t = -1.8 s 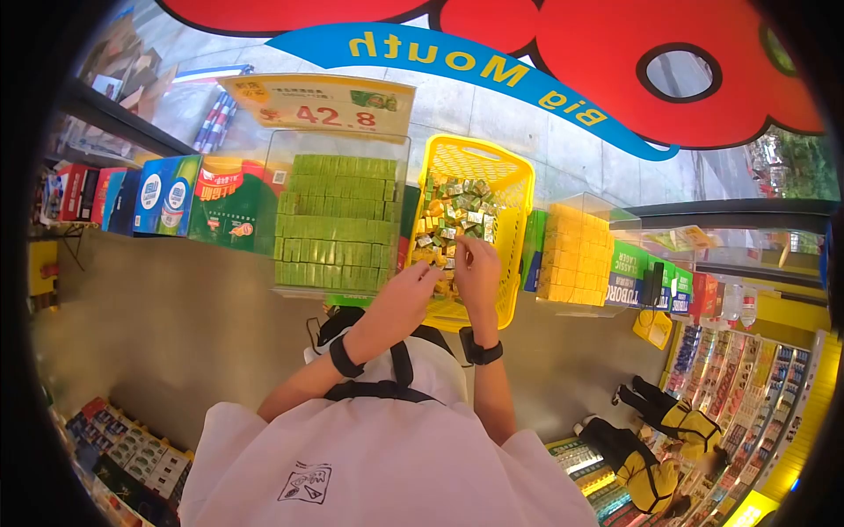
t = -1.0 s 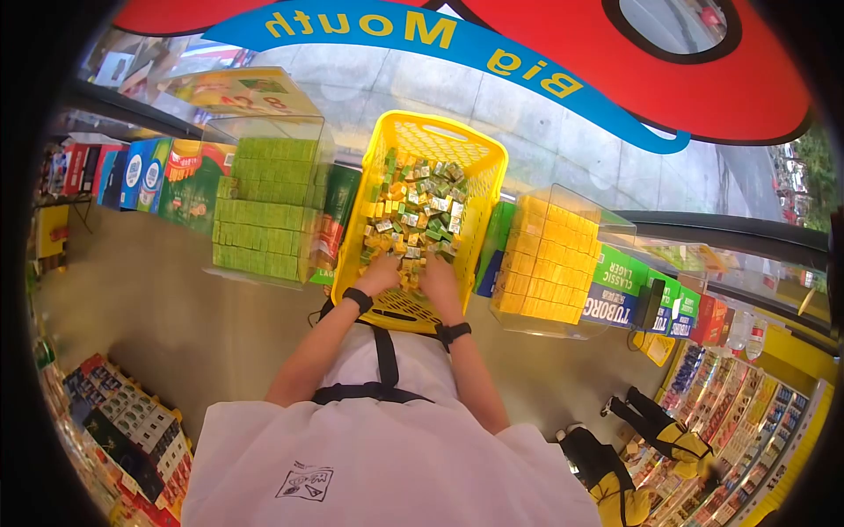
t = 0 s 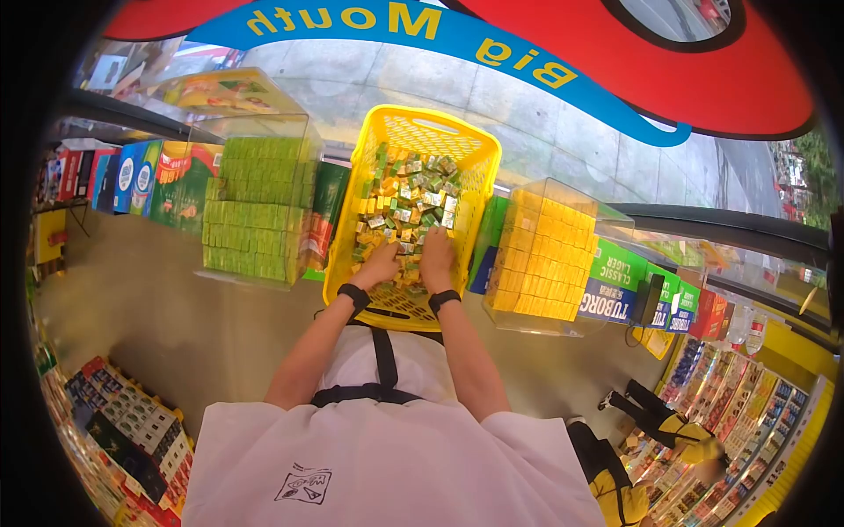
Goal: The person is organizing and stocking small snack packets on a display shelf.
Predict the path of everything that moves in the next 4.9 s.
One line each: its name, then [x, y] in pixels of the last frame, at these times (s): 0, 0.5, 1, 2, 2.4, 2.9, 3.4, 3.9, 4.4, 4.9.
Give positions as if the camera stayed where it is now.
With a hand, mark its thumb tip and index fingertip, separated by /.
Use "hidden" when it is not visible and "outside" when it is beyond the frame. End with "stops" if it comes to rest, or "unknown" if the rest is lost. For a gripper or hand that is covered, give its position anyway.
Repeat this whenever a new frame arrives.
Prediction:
bunch of green snack packets: hidden [402, 248] [368, 271] [233, 259] [216, 250] [218, 191] [229, 184] [227, 184] [225, 185] [221, 189]
left hand: [396, 258]/[400, 248] [392, 250]/[389, 229] [358, 276]/[365, 252] [234, 262]/[237, 231] [219, 253]/[225, 225] [230, 240]/[219, 205] [225, 234]/[214, 194] [231, 233]/[216, 192] [233, 236]/[217, 194] [228, 272]/[218, 243]
right hand: [434, 241]/[435, 238] [398, 260]/[405, 243] [365, 284]/[374, 260] [230, 288]/[215, 248] [211, 272]/[197, 240] [214, 202]/[214, 174] [225, 188]/[225, 172] [225, 188]/[225, 172] [223, 190]/[223, 174] [239, 217]/[237, 182]

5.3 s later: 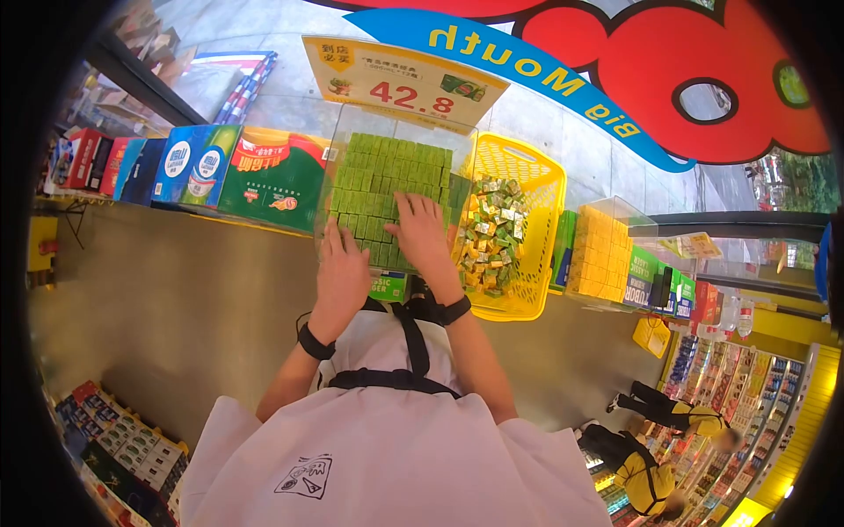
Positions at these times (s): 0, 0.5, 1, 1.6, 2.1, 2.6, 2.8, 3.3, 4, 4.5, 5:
bunch of green snack packets: hidden hidden hidden hidden hidden hidden hidden hidden [495, 229] [495, 245] [497, 265]
left hand: [363, 247]/[344, 226] [367, 249]/[349, 225] [378, 253]/[361, 228] [503, 277]/[519, 255] [494, 264]/[496, 256] [494, 251]/[491, 243] [493, 252]/[491, 245] [491, 254]/[491, 248] [486, 252]/[483, 245] [489, 243]/[482, 243] [491, 260]/[488, 252]
right hand: [388, 224]/[398, 190] [388, 223]/[398, 188] [392, 223]/[403, 184] [515, 246]/[516, 236] [519, 248]/[520, 235] [507, 228]/[508, 205] [508, 225]/[509, 205] [499, 221]/[504, 210] [493, 229]/[495, 216] [495, 255]/[499, 227] [498, 274]/[503, 247]

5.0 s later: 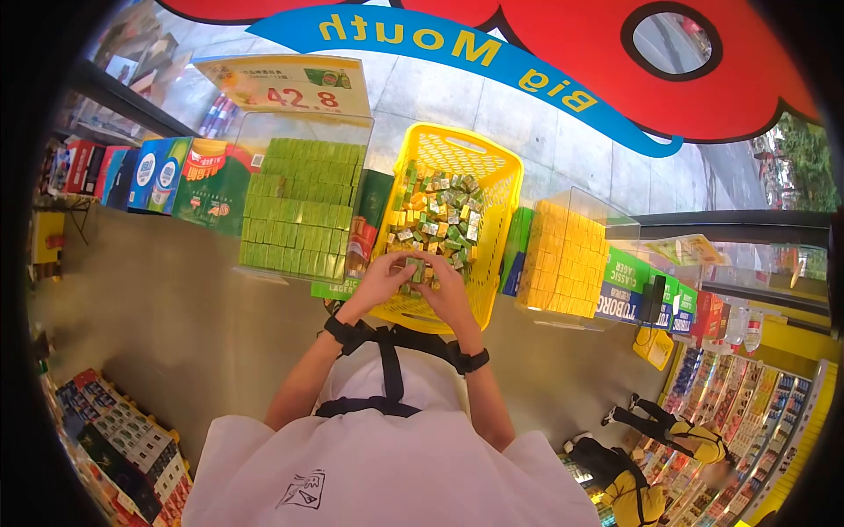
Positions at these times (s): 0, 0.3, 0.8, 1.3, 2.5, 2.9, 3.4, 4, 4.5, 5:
bunch of green snack packets: [418, 271] [411, 276] [408, 279] [400, 284] [292, 178] [294, 182] [293, 182] [286, 184] stops
left hand: [413, 265]/[416, 255] [410, 272]/[409, 257] [408, 278]/[405, 259] [409, 293]/[402, 261] [269, 216]/[268, 182] [270, 220]/[269, 183] [273, 220]/[271, 185] [278, 228]/[273, 197] [285, 238]/[283, 205] [287, 244]/[281, 210]
right hand: [415, 282]/[418, 251] [411, 287]/[413, 256] [408, 294]/[410, 262] [401, 305]/[402, 273] [285, 191]/[294, 164] [289, 193]/[293, 170] [290, 191]/[292, 171] [287, 193]/[288, 172] stops

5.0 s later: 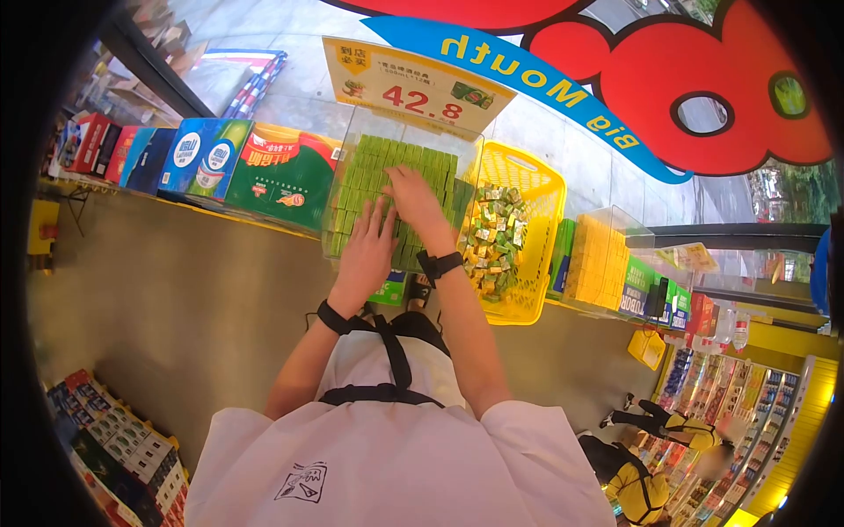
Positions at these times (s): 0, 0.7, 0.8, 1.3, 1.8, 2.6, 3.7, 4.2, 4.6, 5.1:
bunch of green snack packets: hidden hidden hidden hidden hidden hidden [491, 272] [494, 285] [489, 282] [437, 237]
left hand: [391, 238]/[391, 205] [439, 297]/[460, 285] [463, 302]/[479, 294] [496, 266]/[500, 260] [474, 239]/[478, 229] [478, 234]/[481, 229] [488, 267]/[480, 255] [494, 280]/[490, 266] [492, 283]/[487, 259] [435, 240]/[431, 209]
right hand: [387, 189]/[387, 169] [460, 244]/[460, 231] [488, 246]/[489, 233] [503, 251]/[503, 237] [487, 246]/[481, 238] [493, 235]/[495, 235] [495, 280]/[495, 253] [496, 296]/[494, 270] [493, 300]/[497, 269] [439, 258]/[440, 226]

